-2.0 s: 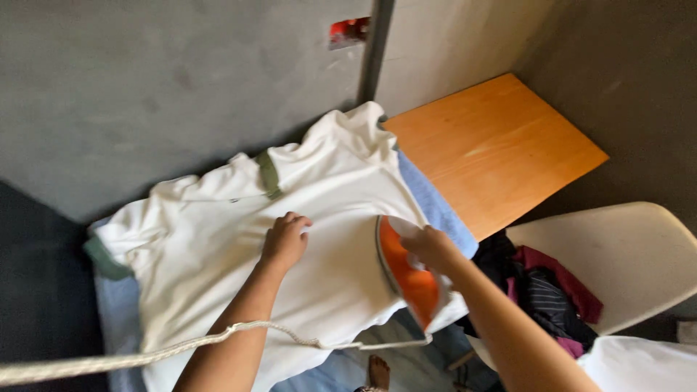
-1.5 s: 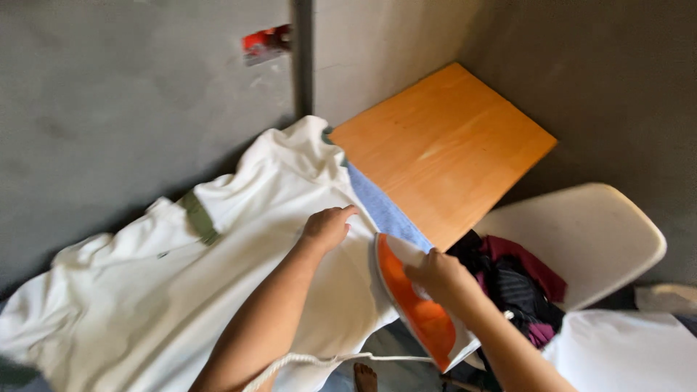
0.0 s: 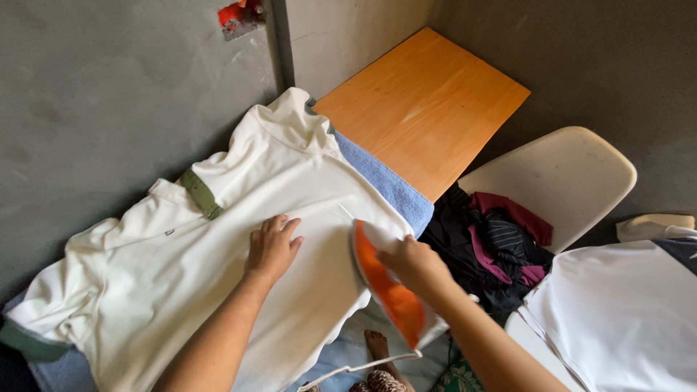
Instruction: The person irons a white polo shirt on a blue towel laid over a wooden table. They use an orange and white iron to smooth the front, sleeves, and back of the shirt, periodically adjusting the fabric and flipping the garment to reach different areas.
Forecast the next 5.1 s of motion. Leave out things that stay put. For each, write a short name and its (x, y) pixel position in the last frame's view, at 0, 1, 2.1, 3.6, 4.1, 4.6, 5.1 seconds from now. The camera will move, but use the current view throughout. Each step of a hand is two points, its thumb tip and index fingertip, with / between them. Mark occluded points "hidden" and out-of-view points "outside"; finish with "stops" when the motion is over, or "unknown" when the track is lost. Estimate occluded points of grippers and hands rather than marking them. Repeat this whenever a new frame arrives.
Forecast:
orange and white iron: (394, 283) (372, 249) (368, 257) (367, 226) (363, 216) (366, 254) (337, 256)
white polo shirt with green trim: (223, 267) (223, 267) (223, 267) (223, 267) (223, 267) (223, 267) (244, 276)
left hand: (301, 239)/(297, 220) (252, 218)/(232, 202) (246, 213)/(235, 208) (202, 215)/(203, 210) (156, 329)/(141, 315) (161, 337)/(138, 321) (145, 359)/(109, 376)
right hand: (381, 256)/(403, 258) (356, 223)/(377, 225) (353, 231)/(374, 231) (351, 202)/(369, 200) (351, 197)/(362, 199) (353, 237)/(356, 235) (314, 234)/(337, 240)

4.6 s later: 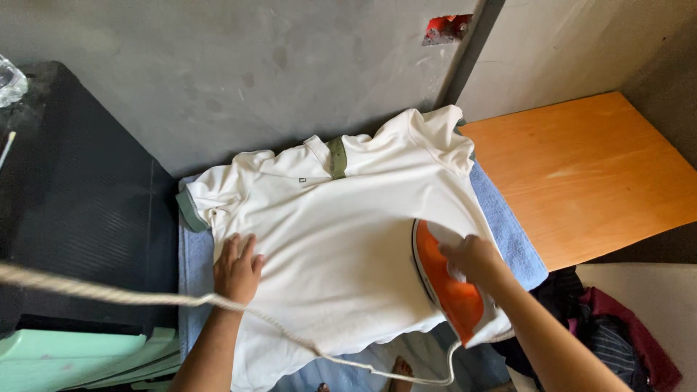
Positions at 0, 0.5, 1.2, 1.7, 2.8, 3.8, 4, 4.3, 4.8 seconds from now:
orange and white iron: (453, 281) (430, 268) (402, 249) (391, 290) (356, 271) (419, 272) (426, 283) (442, 188) (394, 258)
white polo shirt with green trim: (338, 245) (345, 242) (344, 247) (344, 246) (344, 245) (379, 331) (379, 331) (379, 331) (364, 238)
left hand: (262, 257)/(253, 235) (244, 266)/(217, 264) (238, 279)/(222, 282) (216, 289)/(210, 296) (233, 334)/(226, 341) (267, 187)/(277, 198) (369, 102)/(385, 104) (381, 114)/(404, 116) (251, 288)/(249, 283)
right hand: (448, 259)/(451, 258) (418, 237)/(435, 254) (386, 224)/(403, 217) (368, 279)/(384, 261) (345, 276)/(333, 247) (405, 268)/(402, 247) (405, 269)/(406, 253) (420, 174)/(436, 160) (377, 257)/(385, 232)

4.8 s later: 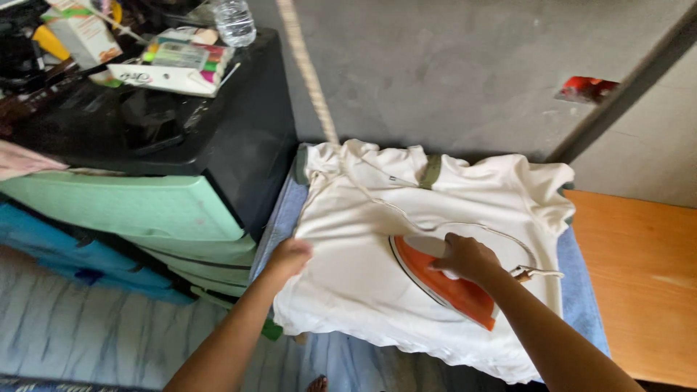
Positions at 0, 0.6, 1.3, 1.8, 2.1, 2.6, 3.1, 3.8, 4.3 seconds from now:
orange and white iron: (446, 278) (341, 276) (333, 277) (334, 271) (325, 265) (326, 262) (336, 273) (311, 290) (367, 296)
white polo shirt with green trim: (425, 250) (419, 238) (416, 244) (422, 245) (420, 246) (423, 249) (424, 245) stops
left hand: (313, 253)/(312, 249) (285, 272)/(275, 277) (293, 237)/(290, 237) (288, 232)/(288, 234) (283, 236)/(288, 233) (284, 241)/(283, 241) (287, 291)/(275, 293) (273, 291)/(271, 295) (273, 294)/(271, 298)
right hand: (431, 269)/(446, 253) (338, 273)/(350, 253) (335, 273)/(346, 254) (334, 273)/(345, 250) (330, 271)/(338, 246) (327, 270)/(335, 246) (342, 276)/(341, 251) (311, 286)/(317, 261) (368, 292)/(370, 263)

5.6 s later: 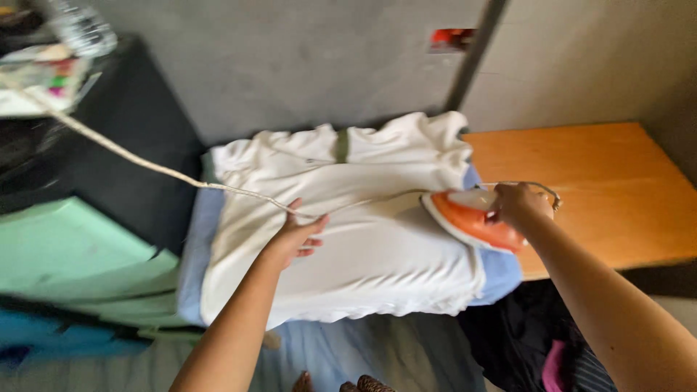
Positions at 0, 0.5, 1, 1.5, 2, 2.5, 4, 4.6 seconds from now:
orange and white iron: (477, 219) (538, 184) (541, 180) (545, 177) (545, 177) (545, 177) (545, 177) (490, 171)
white polo shirt with green trim: (343, 223) (343, 223) (343, 223) (341, 219) (347, 206) (342, 191) (344, 200) (344, 200)
left hand: (323, 222)/(298, 206) (368, 185)/(360, 183) (259, 226)/(259, 223) (249, 220)/(246, 233) (224, 154)/(235, 165) (238, 137)/(238, 127) (263, 228)/(259, 216) (347, 229)/(345, 222)
right hand: (484, 222)/(497, 197) (526, 202)/(552, 199) (530, 200)/(550, 207) (466, 222)/(474, 234) (494, 167)/(496, 168) (453, 159)/(446, 151) (536, 211)/(574, 200) (495, 182)/(513, 158)

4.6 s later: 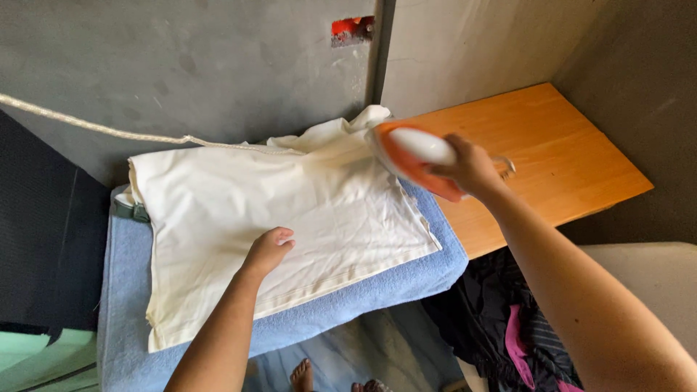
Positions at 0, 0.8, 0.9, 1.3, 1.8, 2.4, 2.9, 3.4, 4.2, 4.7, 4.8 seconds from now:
orange and white iron: (420, 161) (388, 226) (388, 226) (296, 237) (335, 220) (339, 213) (202, 252) (252, 231) (215, 265) (207, 279) (206, 280)
white polo shirt with green trim: (278, 223) (278, 223) (278, 223) (278, 223) (278, 224) (272, 221) (273, 220) (263, 207) (267, 223) (247, 232) (248, 236)
left hand: (293, 243)/(290, 235) (226, 289)/(198, 267) (226, 291)/(197, 268) (231, 291)/(185, 270) (177, 286)/(153, 282) (170, 274)/(164, 284) (186, 300)/(171, 311) (183, 328)/(174, 333) (187, 330)/(185, 338) stops
right hand: (427, 170)/(441, 142) (369, 220)/(382, 202) (371, 216)/(388, 201) (275, 241)/(291, 219) (313, 216)/(328, 195) (324, 219)/(334, 195) (181, 260)/(197, 233) (235, 239)/(241, 212) (213, 274)/(207, 246) (202, 283)/(204, 251) (203, 283)/(208, 255)

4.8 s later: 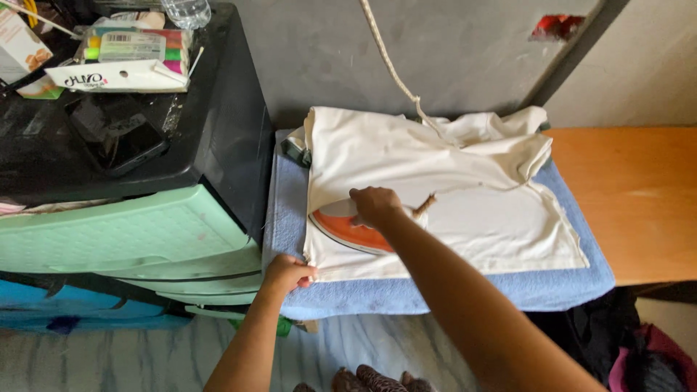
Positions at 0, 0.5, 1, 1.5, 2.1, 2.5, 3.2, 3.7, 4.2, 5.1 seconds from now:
orange and white iron: (362, 228) (373, 232) (369, 244) (418, 231) (371, 237) (367, 237) (382, 253) (472, 251) (452, 251) (503, 222)
left hand: (315, 270)/(309, 273) (315, 273)/(309, 273) (308, 276)/(304, 276) (309, 256)/(305, 276) (287, 254)/(287, 276) (292, 252)/(293, 273) (319, 247)/(304, 245) (308, 248)/(297, 235) (327, 254)/(319, 218) (324, 268)/(308, 219)
right hand: (351, 231)/(357, 207) (368, 236)/(367, 214) (368, 256)/(359, 226) (427, 239)/(413, 213) (373, 243)/(360, 217) (372, 243)/(361, 219) (384, 268)/(381, 237) (476, 260)/(475, 235) (433, 251)/(450, 226) (490, 202)/(513, 192)

